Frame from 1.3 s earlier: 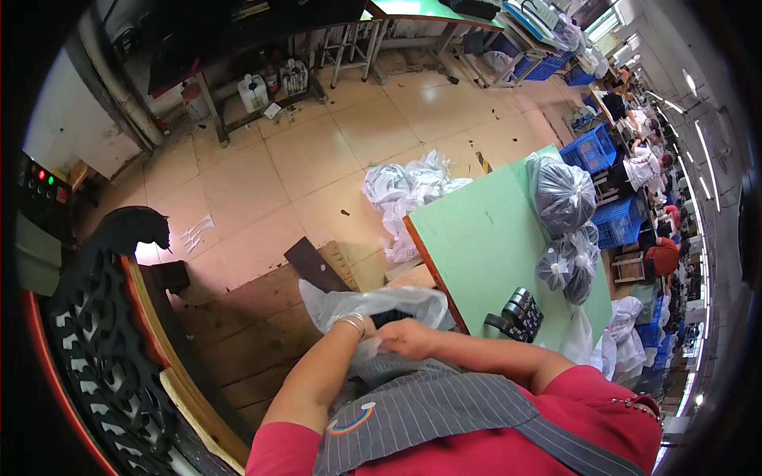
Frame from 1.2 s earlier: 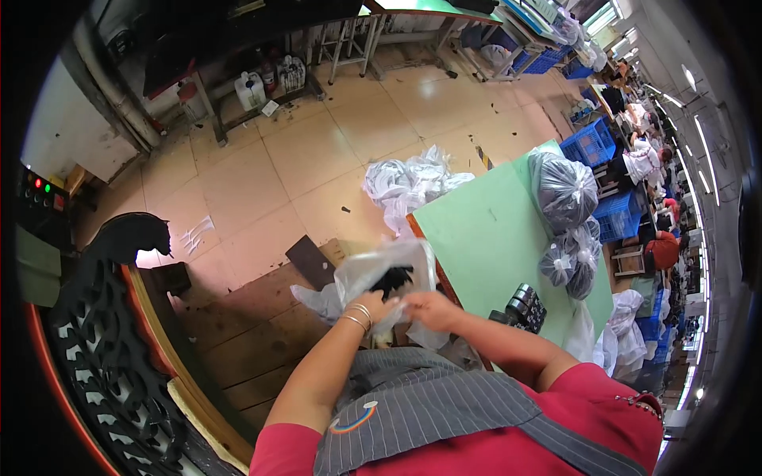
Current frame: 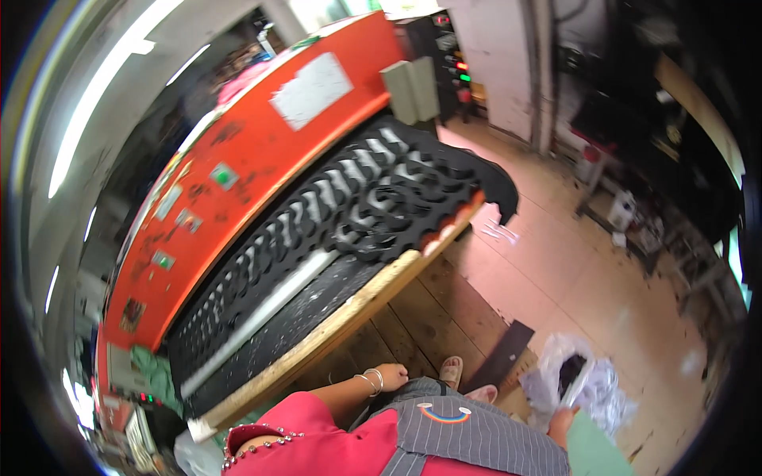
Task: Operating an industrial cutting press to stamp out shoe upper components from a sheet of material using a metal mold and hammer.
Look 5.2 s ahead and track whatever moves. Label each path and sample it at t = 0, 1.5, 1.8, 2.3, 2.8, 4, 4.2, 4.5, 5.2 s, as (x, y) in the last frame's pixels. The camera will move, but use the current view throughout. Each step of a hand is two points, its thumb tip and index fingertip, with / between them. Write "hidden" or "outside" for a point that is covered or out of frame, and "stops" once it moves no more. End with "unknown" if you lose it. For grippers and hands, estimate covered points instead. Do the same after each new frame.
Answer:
layered black material sheet: (327, 220) (275, 261) (270, 269) (265, 298) (254, 295) (278, 315) (281, 319) (281, 314) (272, 316)
left hand: (407, 381)/(405, 377) (252, 294)/(248, 301) (248, 294)/(244, 299) (252, 332)/(246, 337) (229, 327)/(221, 318) (236, 313)/(246, 317) (237, 317)/(247, 317) (232, 311)/(244, 312) (223, 317)/(236, 320)
right hand: (557, 409)/(560, 411) (323, 206)/(341, 191) (336, 206)/(344, 201) (358, 224)/(362, 208) (322, 229)/(325, 203) (343, 196)/(352, 205) (346, 194)/(351, 203) (347, 192)/(359, 203) (331, 200)/(339, 211)

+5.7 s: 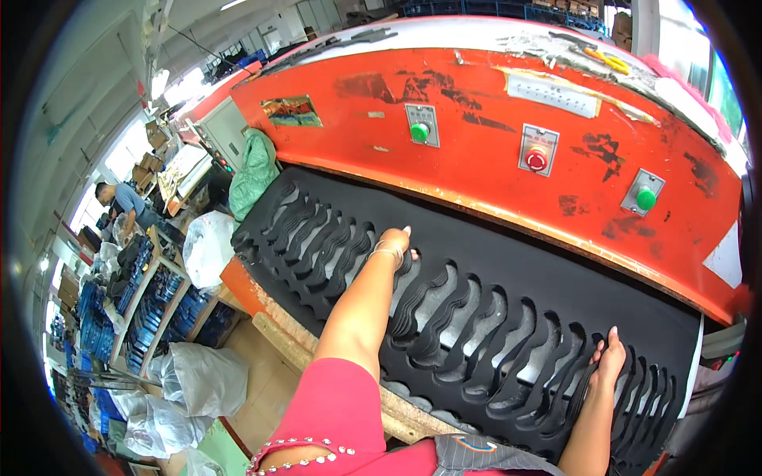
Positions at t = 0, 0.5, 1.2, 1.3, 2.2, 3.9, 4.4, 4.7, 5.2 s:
layered black material sheet: (464, 303) (484, 279) (484, 279) (493, 294) (470, 255) stops
curved metal cutting die: hidden hidden hidden hidden hidden outside outside outside (288, 470)
left hand: (412, 225)/(411, 240) (465, 214)/(456, 228) (462, 223)/(448, 222) (465, 226)/(455, 225) (502, 340)/(482, 315) (431, 469)/(426, 460) outside (300, 426)/(293, 420) (319, 383)/(315, 374)
right hand: (619, 327)/(608, 342) (646, 292)/(640, 307) (634, 294)/(640, 302) (631, 294)/(635, 300) unknown

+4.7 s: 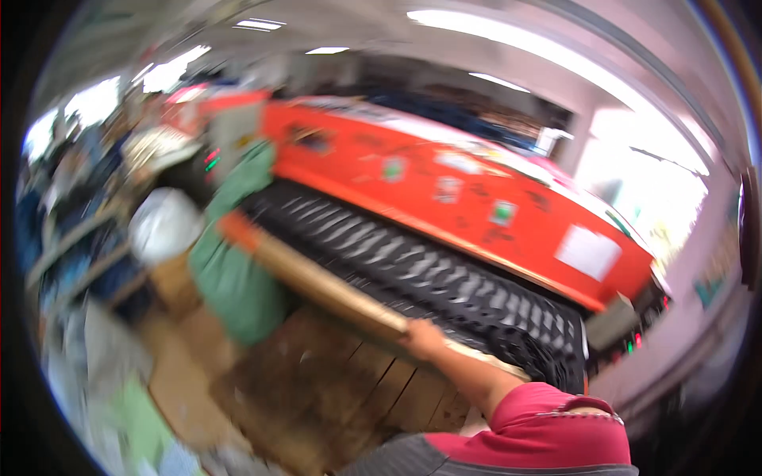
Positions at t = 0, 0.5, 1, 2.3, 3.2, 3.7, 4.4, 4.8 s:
curved metal cutting die: outside (259, 386) (315, 259) (270, 212) (276, 201) (267, 198) (272, 186) (263, 178)
white wax block: hidden hidden (570, 181) (308, 216) (302, 203) (279, 191) (295, 183) (276, 197)
left hand: (241, 381)/(232, 376) (277, 334)/(271, 329) (289, 288)/(305, 286) (254, 232)/(274, 237) (267, 219)/(275, 225) (262, 212)/(265, 215) (262, 200)/(265, 192) (256, 185)/(260, 182)
right hand: (406, 342)/(414, 328) (519, 209)/(531, 190) (578, 195)/(587, 185) (325, 219)/(320, 226) (308, 207)/(320, 208) (279, 208)/(285, 191) (302, 184)/(306, 181) (278, 205)/(295, 202)

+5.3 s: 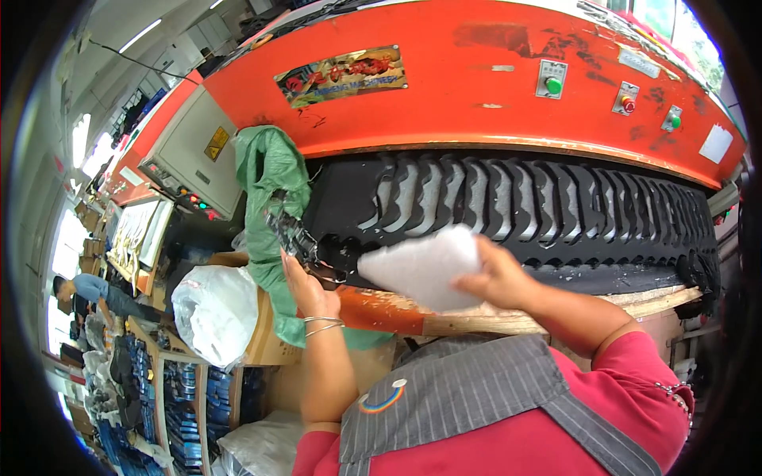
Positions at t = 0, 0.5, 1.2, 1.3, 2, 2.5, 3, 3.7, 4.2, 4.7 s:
curved metal cutting die: (298, 240) (355, 192) (354, 191) (354, 191) (358, 185) (350, 189) (348, 193) (340, 161) hidden hidden
white wax block: (425, 268) (645, 11) hidden hidden hidden hidden hidden hidden hidden hidden
sliding press table with wooden edge: (500, 312) (500, 312) (500, 312) (500, 312) (500, 312) (500, 312) (500, 312) (500, 312) (500, 312) (493, 236)
left hand: (290, 253)/(290, 241) (354, 219)/(348, 209) (336, 233)/(327, 218) (338, 236)/(328, 220) (349, 236)/(333, 211) (342, 226)/(325, 216) (341, 230)/(325, 218) (488, 167)/(484, 158) (582, 124)/(573, 130) (493, 225)/(485, 232)
right hand: (459, 273)/(464, 233) (646, 22)/(654, 12) (481, 111)/(476, 88) (447, 141)/(440, 115) (369, 209)/(370, 183) (356, 216)/(356, 189) (356, 217)/(354, 190) (644, 113)/(650, 100) (695, 119)/(699, 121) (690, 114)/(697, 122)

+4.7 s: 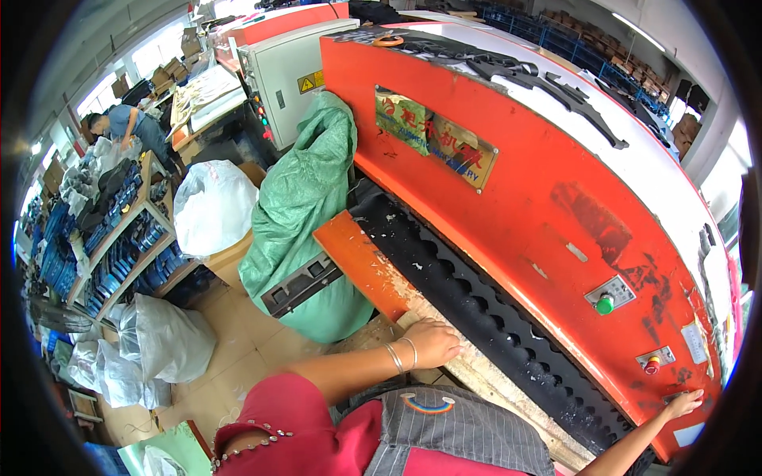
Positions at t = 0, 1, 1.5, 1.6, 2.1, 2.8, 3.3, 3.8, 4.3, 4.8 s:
layered black material sheet: (488, 309) (488, 309) (488, 309) (488, 309) (488, 309) (488, 309) (488, 309) (488, 309) (488, 309) (532, 401)
curved metal cutting die: hidden (368, 226) (364, 243) (365, 242) (334, 248) (320, 320) (311, 323) (434, 437) (400, 458) (400, 458)
stack of black cut pieces: hidden hidden hidden hidden (347, 253) (335, 308) (307, 303) (314, 285) (391, 324) (392, 326)
sliding press table with wooden edge: (458, 351) (366, 363) outside stops
left hand: (458, 352)/(449, 349) (376, 411)/(375, 409) (320, 278)/(321, 254) (321, 281)/(322, 257) (325, 294)/(338, 287) (317, 359)/(336, 335) (300, 335)/(308, 299) (310, 309)/(310, 296) (378, 338)/(379, 318) (374, 339)/(371, 319)
right hand: (701, 391)/(700, 400) (352, 252)/(358, 239) (330, 265)/(333, 267) (330, 266)/(332, 267) (329, 300)/(361, 301) (323, 374)/(324, 341) (321, 367)/(322, 343) (409, 465)/(420, 461) (455, 455)/(471, 451) (567, 423)/(576, 434)

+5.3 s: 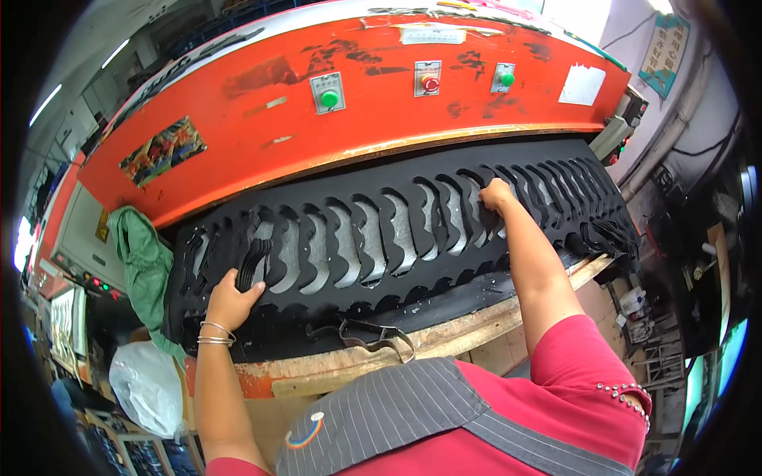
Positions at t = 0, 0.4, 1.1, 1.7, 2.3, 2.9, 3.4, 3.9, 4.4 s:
layered black material sheet: (387, 232) (402, 244) (418, 262) (387, 271) (366, 281) (323, 283) (427, 255) (439, 252) (404, 267)
curved metal cutting die: (367, 338) (367, 338) (367, 338) (367, 338) (400, 328) (452, 309) (335, 249) (358, 255) (358, 255)
stack of black cut pieces: (252, 265) (235, 318) (260, 366) (262, 374) (223, 365) (222, 294) (187, 278) (211, 272) (219, 291)
left hand: (261, 288)/(233, 273) (242, 333)/(232, 327) (271, 378)/(255, 371) (273, 386)/(253, 379) (243, 370)/(223, 366) (228, 308)/(216, 308) (203, 288)/(206, 286) (218, 286)/(200, 280) (228, 298)/(211, 298)
right hand: (482, 196)/(487, 200) (476, 229)/(486, 225) (499, 257)/(508, 252) (503, 263)/(512, 253) (420, 360)/(421, 350) (546, 251)/(535, 243) (349, 219)/(333, 209) (488, 239)/(511, 236) (502, 240)/(519, 231)

